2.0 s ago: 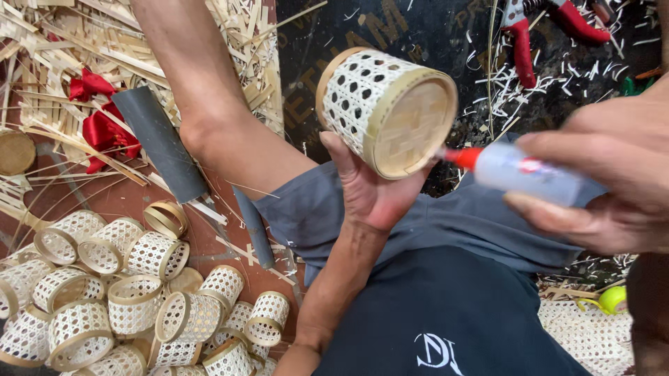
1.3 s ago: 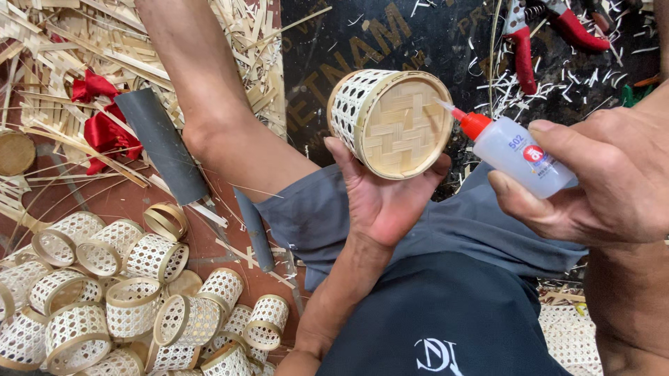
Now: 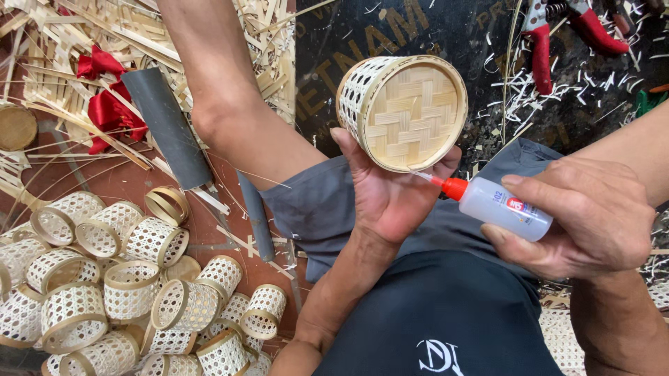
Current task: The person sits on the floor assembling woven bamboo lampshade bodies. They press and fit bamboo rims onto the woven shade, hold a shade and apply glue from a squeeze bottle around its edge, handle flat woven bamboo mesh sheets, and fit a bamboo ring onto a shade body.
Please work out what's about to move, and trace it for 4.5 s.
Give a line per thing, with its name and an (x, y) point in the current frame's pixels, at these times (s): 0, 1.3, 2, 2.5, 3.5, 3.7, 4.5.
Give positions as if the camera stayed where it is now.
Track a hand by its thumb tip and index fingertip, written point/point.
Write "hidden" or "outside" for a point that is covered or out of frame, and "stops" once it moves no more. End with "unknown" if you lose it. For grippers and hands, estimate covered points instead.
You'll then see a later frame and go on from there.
woven bamboo shade with rims and base: (402, 113) (546, 176) (531, 177) (342, 114) (213, 234) (141, 327) hidden
glue squeeze bottle with red nozzle: (499, 206) outside outside hidden hidden hidden hidden
left hand: (335, 133)/(408, 105) (624, 123)/outside (573, 128)/(595, 48) (391, 138)/(283, 92) (238, 213)/(215, 187) (151, 332)/(133, 338) unknown
right hand: (491, 208)/(519, 176) outside outside outside (401, 43)/(397, 38) (402, 41)/(397, 38) (414, 54)/(410, 48)

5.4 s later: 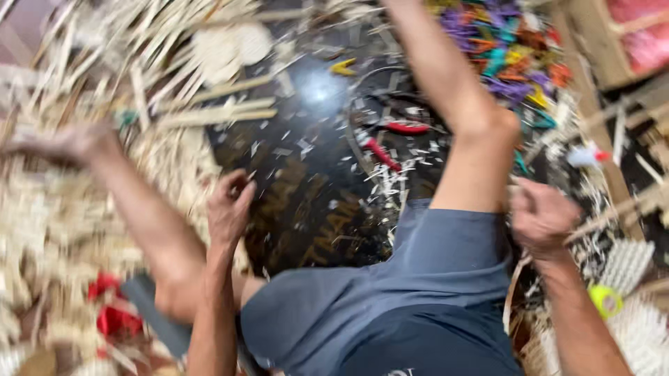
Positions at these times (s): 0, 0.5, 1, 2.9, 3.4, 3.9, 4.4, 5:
woven bamboo mesh strip: hidden hidden hidden (242, 222) (240, 204) (259, 179) (234, 184) (231, 217)
dark metal scissors: (514, 239) (514, 239) hidden hidden (524, 231) (537, 251) (372, 177) (336, 184)
left hand: (251, 185)/(243, 175) (320, 220)/(307, 203) (400, 209)/(380, 180) (294, 220)/(301, 220) (306, 199)/(305, 190) (330, 169)/(326, 158) (305, 156)/(304, 143) (301, 179)/(297, 170)
right hand: (519, 192)/(523, 186) outside outside (502, 130)/(498, 131) (518, 244)/(535, 229) (525, 267)/(523, 260) (376, 221)/(368, 192) (348, 225)/(344, 207)

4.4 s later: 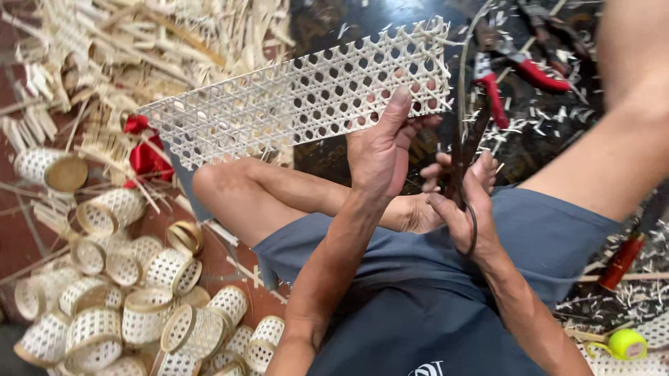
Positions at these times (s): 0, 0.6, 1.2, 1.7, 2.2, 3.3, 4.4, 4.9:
woven bamboo mesh strip: (303, 97) (283, 129) (288, 147) (299, 151) (319, 120) (399, 200) (281, 193) (300, 198)
dark metal scissors: (465, 157) (421, 146) (421, 148) (420, 138) (633, 253) hidden hidden hidden
left hand: (400, 98)/(403, 78) (377, 119)/(375, 104) (384, 136)/(379, 125) (388, 140)/(381, 125) (404, 148)/(402, 141) (348, 142)/(393, 135) (254, 185)/(247, 153) (300, 251)/(293, 185)
right hand: (435, 198)/(441, 162) (401, 188)/(404, 165) (409, 179)/(424, 147) (407, 170)/(404, 162) (595, 271)/(626, 263) (438, 286)/(431, 274) (308, 192)/(308, 186) (297, 168)/(294, 173)

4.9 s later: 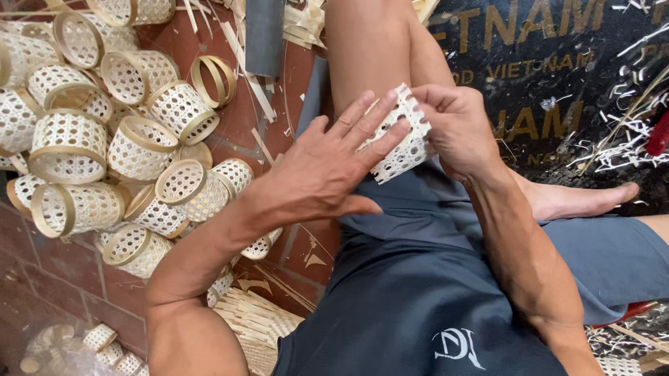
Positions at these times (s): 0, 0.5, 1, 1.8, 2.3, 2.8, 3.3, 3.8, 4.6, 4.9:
woven bamboo mesh strip: (395, 136) (393, 131) (384, 128) (387, 132) (374, 114) (370, 116) (369, 112) (368, 118) (364, 116) (375, 116)
left hand: (365, 193)/(405, 119) (387, 185)/(416, 149) (408, 171)/(385, 83) (405, 175)/(376, 88) (363, 136)/(372, 121) (361, 130)/(378, 119) (371, 134)/(386, 119) (370, 136)/(388, 120) (372, 128)/(388, 119) (381, 141)/(398, 138)
right hand: (411, 98)/(398, 99) (417, 83)/(399, 109) (403, 92)/(393, 111) (403, 145)/(396, 126) (381, 146)/(385, 96) (372, 148)/(374, 101) (372, 148)/(374, 100) (379, 150)/(378, 92) (374, 148)/(362, 93) (380, 157)/(373, 98)

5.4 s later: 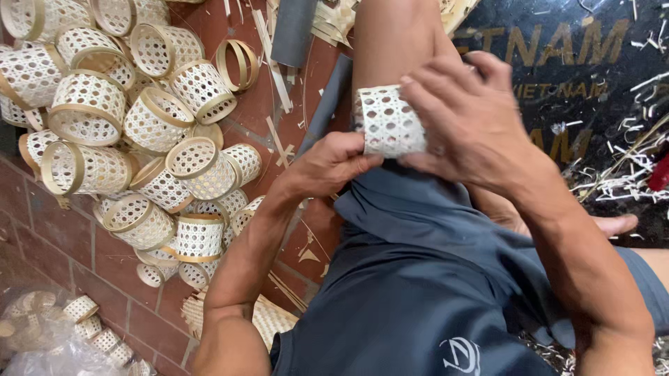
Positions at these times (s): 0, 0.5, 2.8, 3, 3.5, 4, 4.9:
woven bamboo mesh strip: (391, 122) (390, 109) (386, 169) (366, 165) (382, 140) (431, 145) (445, 144)
bamboo rim ring: hidden hidden hidden (479, 91) (499, 108) (591, 146) (463, 145)
left hand: (377, 160)/(392, 150) (371, 158)/(385, 139) (408, 206)/(357, 147) (390, 200)/(336, 142) (398, 179)/(352, 111) (428, 184)/(417, 112) (414, 181)/(441, 114)
right hand: (403, 163)/(407, 76) (436, 151)/(441, 119) unknown

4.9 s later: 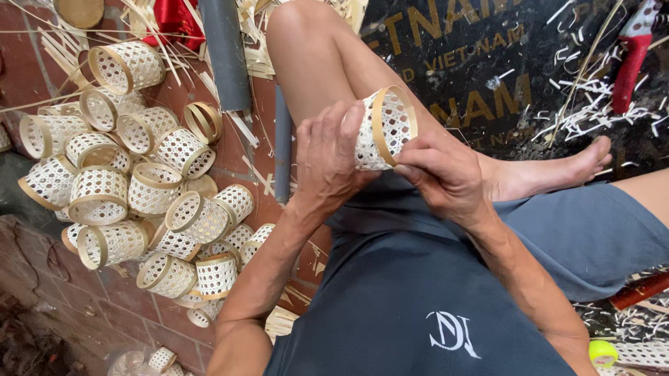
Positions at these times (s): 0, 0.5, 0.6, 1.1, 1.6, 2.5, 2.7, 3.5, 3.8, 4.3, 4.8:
woven bamboo mesh strip: (380, 129) (390, 125) (389, 125) (382, 127) (381, 134) (364, 154) (366, 162) (399, 124) (445, 90) (490, 61) (490, 61)
bamboo rim ring: (395, 125) (406, 124) (405, 121) (391, 122) (386, 128) (361, 159) (364, 165) (393, 131) (479, 51) (487, 66) (487, 66)
left hand: (376, 172)/(359, 104) (382, 157)/(370, 90) (382, 156)/(375, 95) (392, 159)/(358, 102) (391, 171)/(357, 114) (338, 120)/(351, 99) (340, 136)/(358, 113) (369, 98)/(381, 83) (400, 76)/(418, 48) (448, 54)/(450, 41) (444, 30)/(452, 14)
right hand: (396, 169)/(400, 161) (406, 165)/(410, 158) (403, 161)/(411, 152) (385, 162)/(413, 109) (387, 170)/(413, 108) (382, 175)/(390, 126) (388, 144)/(388, 127) (409, 160)/(422, 131) (496, 77)/(489, 66) unknown

